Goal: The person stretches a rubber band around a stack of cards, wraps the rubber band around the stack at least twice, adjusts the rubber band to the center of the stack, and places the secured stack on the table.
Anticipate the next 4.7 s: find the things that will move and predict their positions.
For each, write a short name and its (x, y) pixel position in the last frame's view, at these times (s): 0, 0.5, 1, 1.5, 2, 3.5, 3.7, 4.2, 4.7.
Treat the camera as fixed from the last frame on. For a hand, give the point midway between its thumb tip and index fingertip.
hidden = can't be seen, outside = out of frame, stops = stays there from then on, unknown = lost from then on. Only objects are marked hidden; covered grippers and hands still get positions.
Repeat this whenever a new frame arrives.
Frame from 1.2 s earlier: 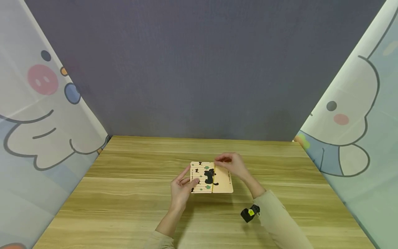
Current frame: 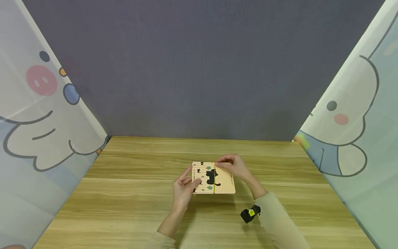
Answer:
stack of cards with black cat print: (213, 178) (217, 179) (215, 178) (212, 177) (211, 176) (206, 171) stops
yellow rubber band: (215, 178) (217, 179) (215, 178) (212, 177) (211, 176) (206, 171) stops
right hand: (216, 166) (214, 168) (219, 164) (227, 164) (232, 170) (221, 172) stops

